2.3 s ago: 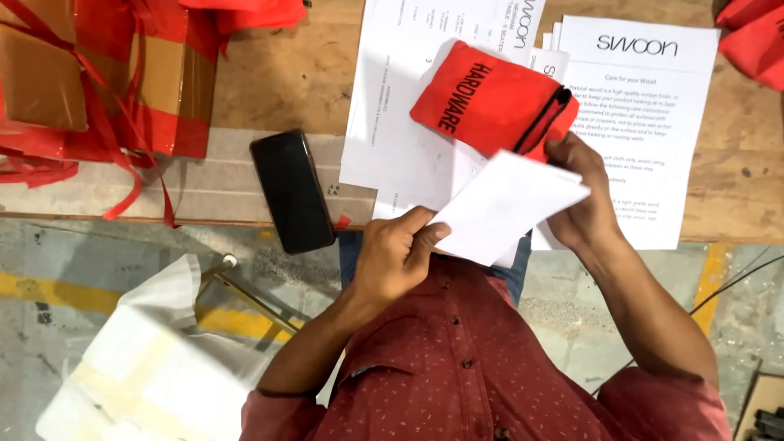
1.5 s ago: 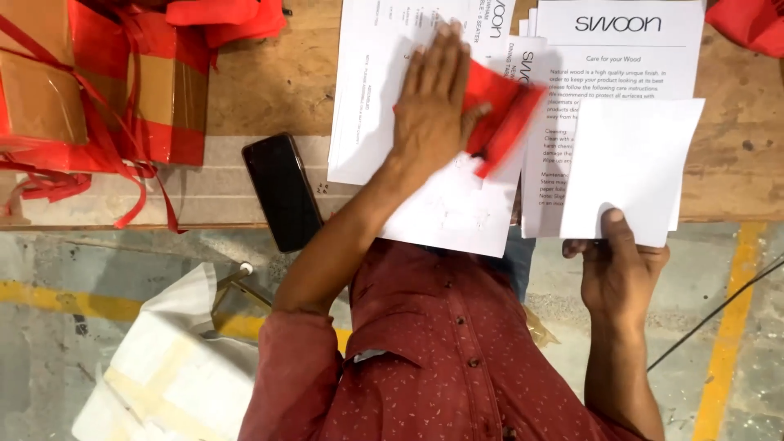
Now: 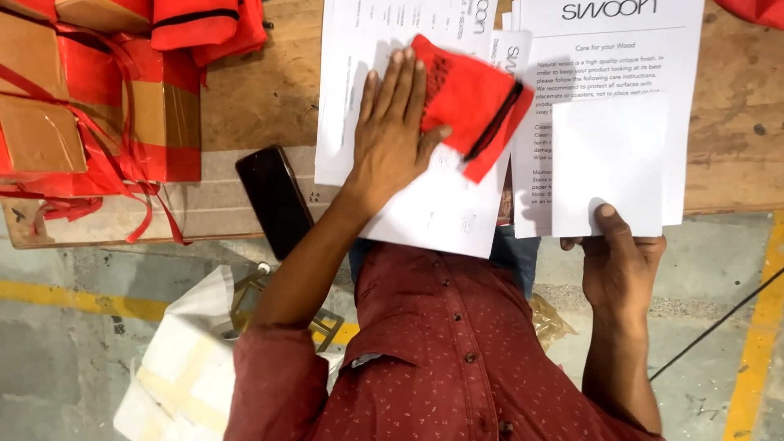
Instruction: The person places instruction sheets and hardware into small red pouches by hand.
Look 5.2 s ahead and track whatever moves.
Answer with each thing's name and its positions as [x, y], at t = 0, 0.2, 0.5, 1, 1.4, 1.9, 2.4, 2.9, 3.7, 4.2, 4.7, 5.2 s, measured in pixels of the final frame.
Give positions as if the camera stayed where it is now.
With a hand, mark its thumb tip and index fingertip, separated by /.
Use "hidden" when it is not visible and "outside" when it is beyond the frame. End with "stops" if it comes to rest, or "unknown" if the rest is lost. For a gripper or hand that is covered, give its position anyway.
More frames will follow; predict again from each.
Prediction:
red HARDWARE zip pouch: [472, 104] [473, 107] [474, 105] [457, 98] [457, 99] [447, 98] [437, 100] [431, 101] [436, 123] [441, 109] [451, 133] [444, 134]
folded white instruction sheets: [608, 167] [590, 162] [575, 167] [553, 161] [553, 155] [537, 158] [514, 171] [518, 174] [504, 175] [517, 175] stops
left hand: [452, 128]/[423, 65] [460, 144]/[437, 74] [483, 155]/[466, 96] [486, 140]/[486, 117] [487, 142]/[488, 113] [502, 125]/[491, 105] [499, 109]/[499, 89] [495, 124]/[500, 103] [461, 192]/[442, 151] [498, 138]/[502, 114] [470, 193]/[450, 151] [477, 195]/[462, 155]
right hand: [609, 208]/[599, 200] [596, 206]/[584, 196] [583, 201]/[576, 194] [568, 192]/[562, 188] [571, 189]/[564, 176] [554, 164]/[561, 136] [530, 184]/[523, 149] [524, 163]/[526, 168] [511, 159]/[523, 174] [540, 186]/[535, 178] [539, 178]/[532, 167] [538, 167]/[526, 175]

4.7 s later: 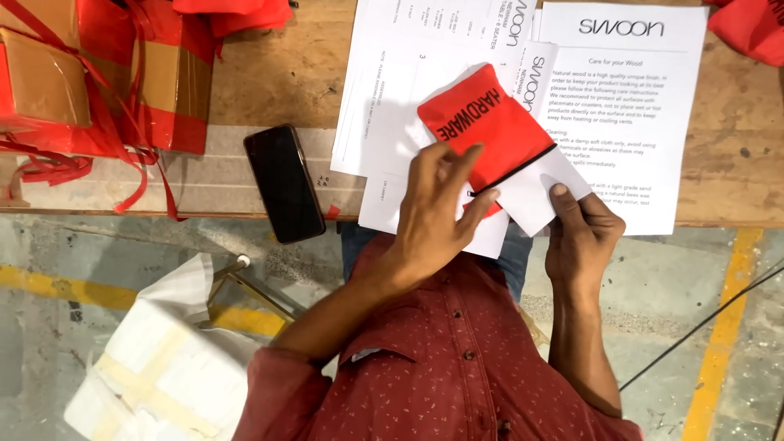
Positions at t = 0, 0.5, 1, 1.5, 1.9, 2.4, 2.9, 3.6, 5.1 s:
red HARDWARE zip pouch: [485, 132] [480, 133] [499, 144] [494, 148] [503, 119] [483, 108] [480, 115] [479, 128] [457, 129]
folded white instruction sheets: [537, 186] [534, 182] [560, 183] [555, 171] [552, 160] [533, 151] [526, 157] [493, 187] hidden
left hand: [495, 194]/[484, 149] [505, 196]/[496, 155] [533, 180]/[549, 155] [529, 202]/[548, 177] [507, 175]/[530, 154] [498, 174]/[518, 147] [512, 168]/[530, 144] [501, 152]/[516, 126] [454, 205]/[448, 170]
right hand: [561, 187]/[554, 177] [559, 177]/[545, 184] [544, 199]/[541, 185] [553, 184]/[549, 174] [530, 175]/[546, 156] [516, 161]/[506, 169] [523, 155]/[514, 153] [507, 189]/[523, 178] [465, 201]/[469, 190]

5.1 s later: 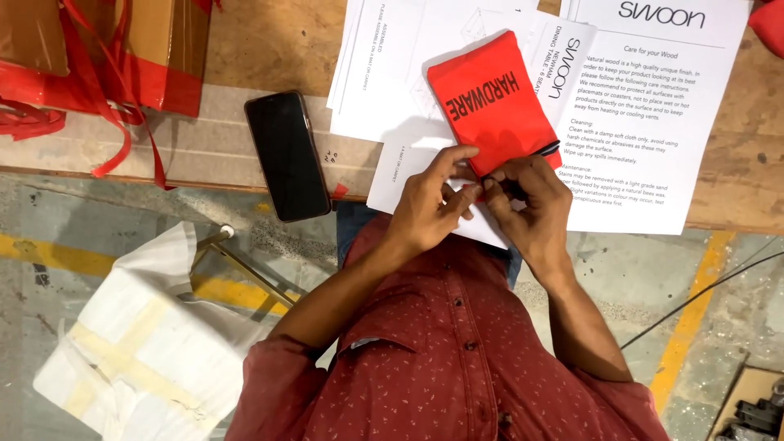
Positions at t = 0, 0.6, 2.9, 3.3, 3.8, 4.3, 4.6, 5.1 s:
red HARDWARE zip pouch: [495, 108] [503, 118] hidden outside stops
table assembly diagram sheet: [423, 147] [423, 147] [423, 147] [423, 147] [504, 116] [500, 112] [487, 84] [485, 84]
left hand: [478, 189]/[475, 151] [481, 192]/[479, 167] unknown
right hand: [489, 185]/[494, 174] [519, 183]/[519, 171] [545, 149]/[550, 126] [527, 147]/[537, 120] [526, 144]/[535, 122] [561, 188]/[569, 148] [639, 290]/[701, 243] [551, 212]/[597, 158]

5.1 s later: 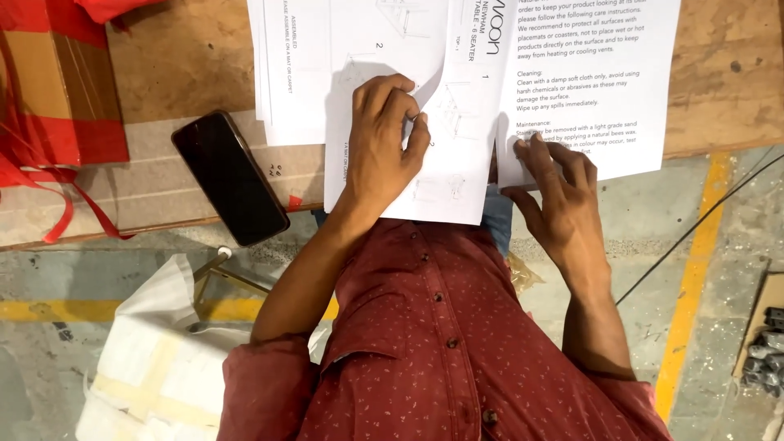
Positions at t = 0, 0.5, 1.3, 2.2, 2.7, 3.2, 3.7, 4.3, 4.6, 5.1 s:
table assembly diagram sheet: [404, 80] [397, 79] [398, 77] [368, 74] [414, 57] [458, 72] [487, 99] [535, 166] [507, 114] [463, 96]
Swoon wood care sheet: [588, 55] [588, 55] [584, 65] [532, 80] [531, 83] [579, 116] [610, 97] [547, 47] [515, 75] [478, 38]
left hand: [419, 120]/[411, 117] [418, 121]/[410, 119] [421, 122]/[413, 119] [410, 127]/[417, 103] [442, 166]/[452, 154] [463, 175]/[474, 154] [513, 164]/[515, 98] [418, 106]/[372, 2] [366, 49]/outside [341, 69]/[278, 30]
right hand: [506, 194]/[537, 134] [494, 199]/[532, 137] [529, 167]/[561, 136] [460, 163]/[463, 155] [514, 201]/[545, 177] [570, 178]/[660, 137] [521, 182]/[543, 144] [630, 148]/[749, 97] [667, 91]/[692, 69] [588, 77]/[588, 78]

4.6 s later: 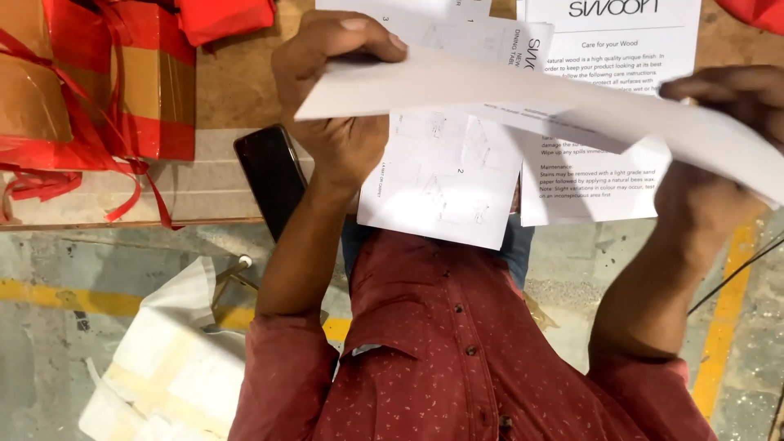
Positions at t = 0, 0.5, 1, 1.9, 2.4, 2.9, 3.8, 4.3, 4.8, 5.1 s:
table assembly diagram sheet: [533, 104] [503, 93] [570, 62] [556, 37] [562, 36] [520, 21] [528, 109] [508, 159] [461, 169] [455, 220]
Swoon wood care sheet: [539, 86] [507, 54] [570, 44] [556, 24] [561, 23] [533, 1] [527, 94] [508, 159] [461, 169] [455, 220]
left hand: [406, 61]/[370, 17] [382, 80]/[331, 46] [427, 89]/[412, 67] [385, 92]/[380, 71] [379, 86]/[377, 62] [392, 124]/[391, 89] [443, 132]/[464, 104] [428, 122]/[425, 72] [390, 113]/[390, 60] [473, 151]/[498, 132]
right hand: [685, 107]/[709, 86] [609, 95]/[609, 96] [592, 91]/[611, 83] [615, 75]/[667, 42] [658, 66]/[671, 37] [587, 113]/[587, 118] [505, 155]/[634, 94] [590, 132]/[580, 145] [510, 162]/[497, 160] [476, 183]/[471, 182]

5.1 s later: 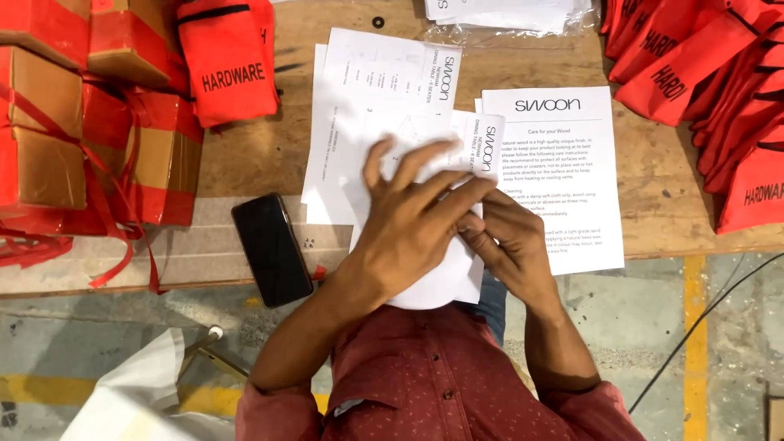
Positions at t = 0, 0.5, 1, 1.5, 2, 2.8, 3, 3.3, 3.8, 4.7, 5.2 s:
table assembly diagram sheet: [447, 251] [451, 209] [475, 204] [487, 230] [482, 206] [496, 207] [482, 217] [480, 216] [479, 232] [484, 236] [485, 241]
Swoon wood care sheet: [447, 251] [451, 209] [475, 204] [487, 230] [481, 200] [496, 207] [482, 217] [480, 216] [479, 232] [484, 236] [485, 241]
left hand: [458, 193]/[477, 175] [407, 174]/[436, 170] [407, 193]/[414, 198] [434, 227]/[436, 227] [410, 211]/[433, 199] [455, 233]/[460, 214] [466, 235]/[471, 219] [455, 220]/[477, 221] [463, 240]/[478, 218] [462, 243]/[477, 196] [463, 242]/[483, 208]
right hand: [461, 222]/[457, 223] [487, 251]/[485, 242] [517, 211]/[539, 179] [520, 232]/[519, 219] [537, 231]/[555, 162] [496, 195]/[514, 171] [483, 197]/[493, 184] [487, 201]/[501, 196] [482, 207]/[486, 204] [489, 208]/[485, 198] [487, 213]/[488, 205]

